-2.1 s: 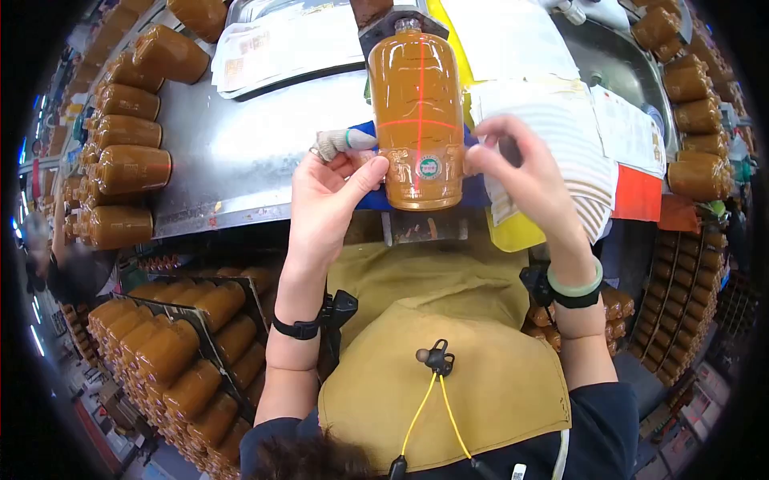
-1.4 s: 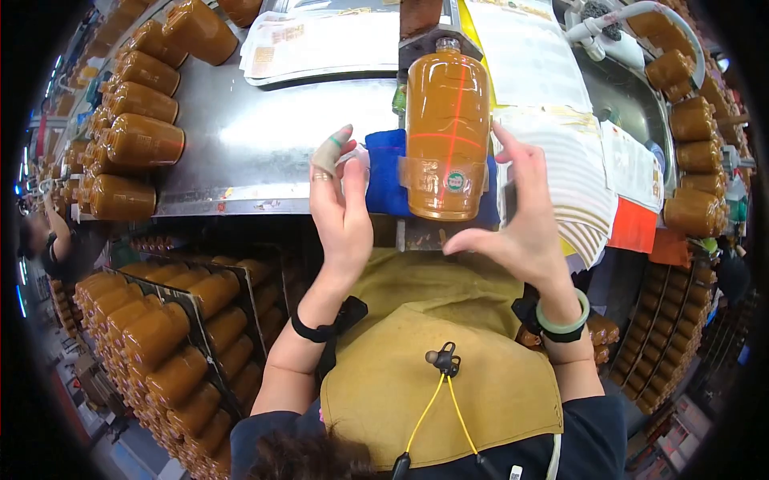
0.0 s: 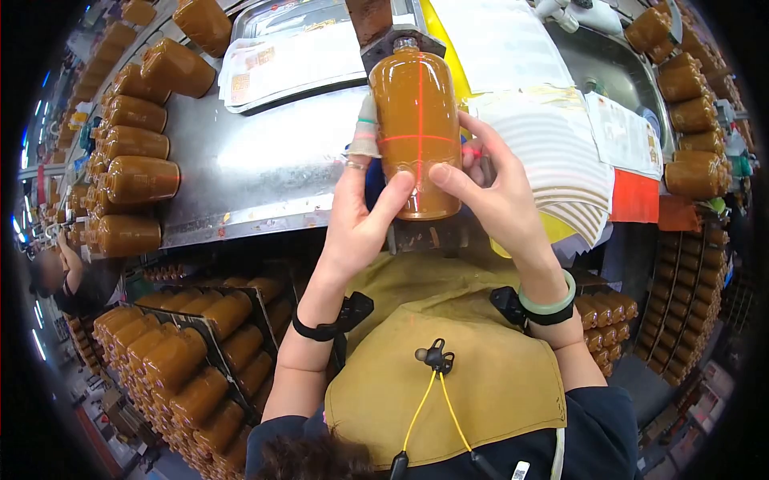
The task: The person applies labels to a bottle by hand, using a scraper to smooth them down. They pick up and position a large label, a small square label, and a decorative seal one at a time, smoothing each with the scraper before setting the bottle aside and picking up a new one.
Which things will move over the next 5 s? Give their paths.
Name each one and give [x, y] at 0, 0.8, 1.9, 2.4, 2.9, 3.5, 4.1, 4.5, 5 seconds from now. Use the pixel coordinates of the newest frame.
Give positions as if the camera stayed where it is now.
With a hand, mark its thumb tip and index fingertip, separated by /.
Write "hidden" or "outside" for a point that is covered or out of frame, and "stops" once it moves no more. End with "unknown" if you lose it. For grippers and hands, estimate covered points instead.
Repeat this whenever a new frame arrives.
dark flat scraper: [484, 170] [486, 169] [495, 165] [483, 168] [482, 168] [479, 180] [459, 172] [441, 166] [527, 104]
left hand: [406, 168]/[365, 109] [416, 171]/[383, 109] [447, 217]/[382, 117] [437, 174]/[389, 107] [433, 167]/[382, 101] [415, 163]/[385, 104] [447, 254]/[355, 145] [427, 216]/[371, 150] [428, 225]/[373, 135]
right hand: [434, 175]/[452, 121] [440, 172]/[452, 120] [504, 149]/[493, 128] [455, 171]/[463, 146] [455, 171]/[463, 146] [485, 173]/[483, 151] [425, 242]/[418, 229] [444, 154]/[434, 141] [541, 86]/[530, 59]

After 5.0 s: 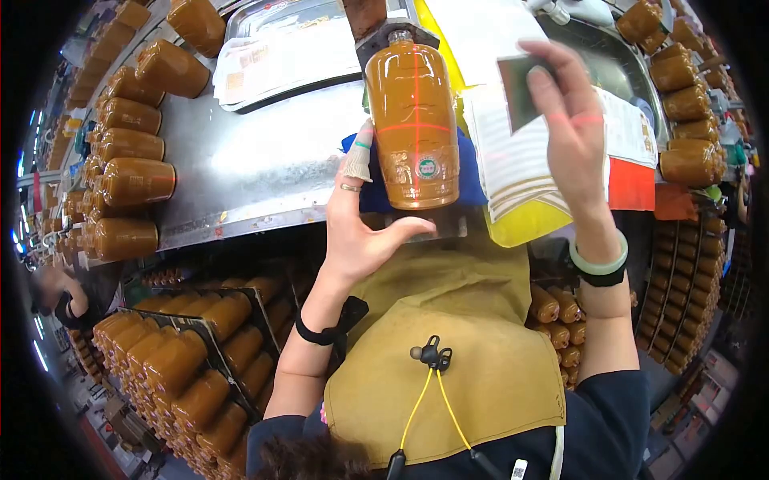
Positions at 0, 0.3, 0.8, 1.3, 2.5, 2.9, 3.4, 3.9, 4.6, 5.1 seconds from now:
dark flat scraper: [521, 91] [493, 157] [484, 166] [482, 168] [504, 202] [509, 128] [405, 198] [444, 107] [441, 156] [465, 107]
left hand: [427, 215]/[370, 126] [398, 181]/[375, 125] [396, 179]/[392, 144] [396, 179]/[387, 137] [444, 227]/[452, 190] [421, 204]/[411, 167] [423, 190]/[357, 128] [414, 202]/[370, 139] [416, 198]/[369, 136] [405, 200]/[375, 137]
right hand: [535, 73]/[523, 47] [457, 170]/[474, 147] [446, 183]/[462, 158] [447, 185]/[463, 160] [496, 149]/[471, 146] [524, 120]/[524, 84] [432, 228]/[411, 219] [472, 121]/[458, 100] [456, 198]/[438, 188] [477, 122]/[469, 107]

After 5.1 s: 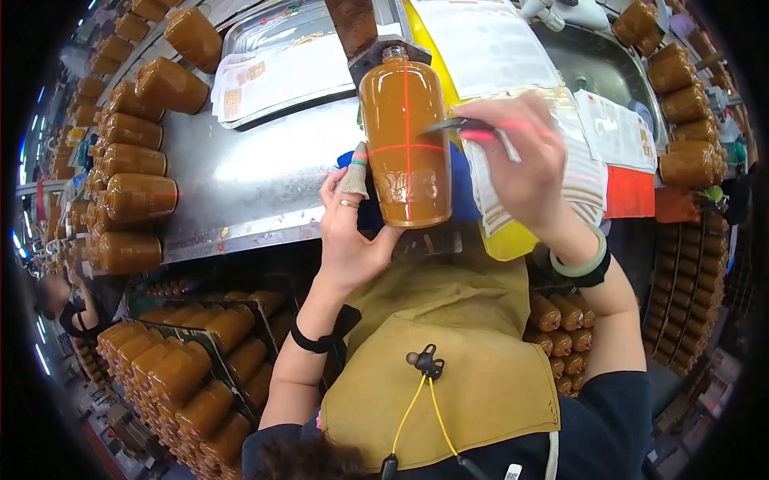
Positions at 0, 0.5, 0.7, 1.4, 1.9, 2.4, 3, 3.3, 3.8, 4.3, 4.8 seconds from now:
dark flat scraper: [454, 126] [441, 125] [435, 125] [415, 214] [445, 133] [429, 139] [487, 199] [525, 160] [550, 117] [571, 78] [586, 46]
clear label with gold characters and red oval: hidden hidden hidden hidden hidden hidden hidden hidden [637, 135] [611, 104] [571, 51]
left hand: [400, 218]/[368, 156] [404, 209]/[366, 150] [408, 217]/[366, 154] [412, 212]/[363, 153] [430, 219]/[376, 149] [419, 220]/[359, 145] [404, 218]/[401, 205] [408, 228]/[365, 185] [359, 187]/[343, 132] [338, 169]/[327, 120] [458, 223]/[379, 123]
right hand: [468, 140]/[458, 126] [428, 248]/[410, 249] [466, 146]/[454, 131] [448, 226]/[431, 227] [477, 142]/[464, 124] [468, 151]/[448, 143] [491, 192]/[491, 170] [539, 147]/[533, 132] [638, 145]/[631, 129] [606, 97]/[606, 90] [574, 46]/[573, 42]

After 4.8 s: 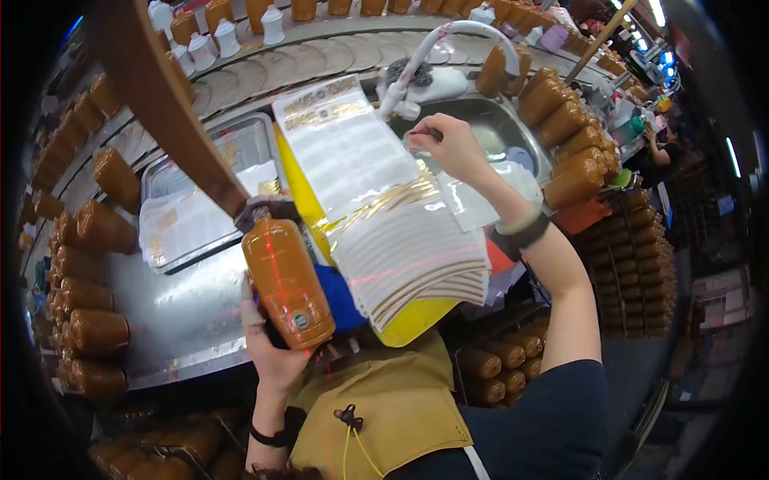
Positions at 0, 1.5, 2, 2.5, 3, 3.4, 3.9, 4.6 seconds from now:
dark flat scraper: [430, 136] [303, 235] [301, 234] [311, 241] [321, 247] [321, 244] [317, 225] [280, 201]
clear label with gold characters and red oval: [417, 146] [278, 271] stops
left hand: [337, 336]/[262, 275] [287, 297]/[249, 249] [288, 297]/[250, 251] [287, 296]/[248, 249] [262, 264]/[247, 235] [262, 264]/[244, 233] [257, 254]/[243, 228] [259, 245]/[251, 225]
right hand: [418, 141]/[419, 135] [273, 243]/[274, 236] [273, 244]/[274, 236] [277, 228]/[276, 220] [284, 258]/[292, 219] [285, 254]/[291, 218] [283, 228]/[287, 219] [286, 195]/[275, 178]

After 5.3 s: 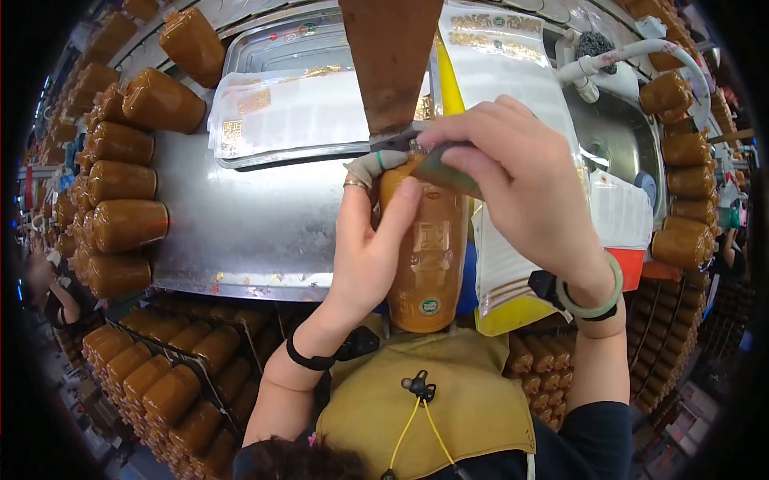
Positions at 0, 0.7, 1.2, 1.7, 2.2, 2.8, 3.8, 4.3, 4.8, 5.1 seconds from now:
dark flat scraper: [447, 170] [492, 227] [493, 225] [492, 223] [489, 254] [491, 251] [490, 219] [439, 246] [460, 263] [501, 258]
left hand: [410, 188]/[404, 156] [427, 236]/[387, 166] [423, 231]/[386, 167] [420, 224]/[388, 163] [430, 270]/[385, 186] [423, 264]/[386, 186] [435, 265]/[389, 192] [443, 276]/[386, 195] [364, 249]/[371, 198] [408, 263]/[386, 198]
right hand: [463, 153]/[440, 137] [439, 230]/[458, 170] [442, 227]/[456, 169] [437, 227]/[454, 170] [440, 270]/[461, 188] [444, 262]/[463, 183] [506, 222]/[499, 201] [474, 256]/[461, 238] [472, 307]/[459, 299] [504, 257]/[519, 229]

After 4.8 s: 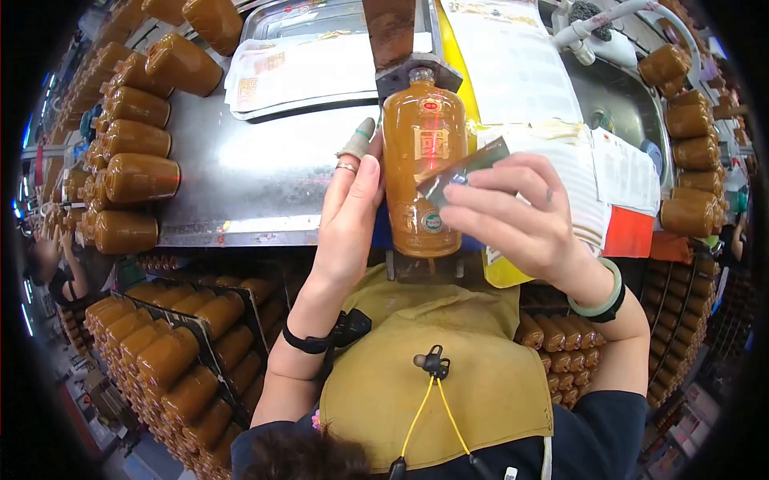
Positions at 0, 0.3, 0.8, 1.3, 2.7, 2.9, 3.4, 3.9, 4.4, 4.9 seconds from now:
dark flat scraper: [461, 172] [499, 156] [497, 134] [486, 42] [402, 236] [498, 113] [507, 125] [483, 82] hidden hidden
clear label with gold characters and red oval: [431, 150] [431, 150] [433, 150] [432, 148] [431, 150] [429, 151] [436, 148] [430, 148] [431, 160] [412, 147]
left hand: [366, 156]/[375, 123] [409, 169]/[389, 121] [421, 174]/[391, 122] [398, 197]/[394, 119] [436, 244]/[383, 164] [435, 242]/[385, 165] [475, 248]/[446, 130] [443, 198]/[395, 107] [427, 237]/[365, 158] [420, 241]/[368, 167]
right hand: [477, 222]/[462, 206] [502, 156]/[513, 125] [501, 136]/[512, 115] [507, 57]/[494, 27] [455, 227]/[430, 227] [500, 108]/[517, 76] [513, 122]/[522, 99] [497, 86]/[490, 51] [418, 159]/[420, 130] [436, 209]/[416, 202]

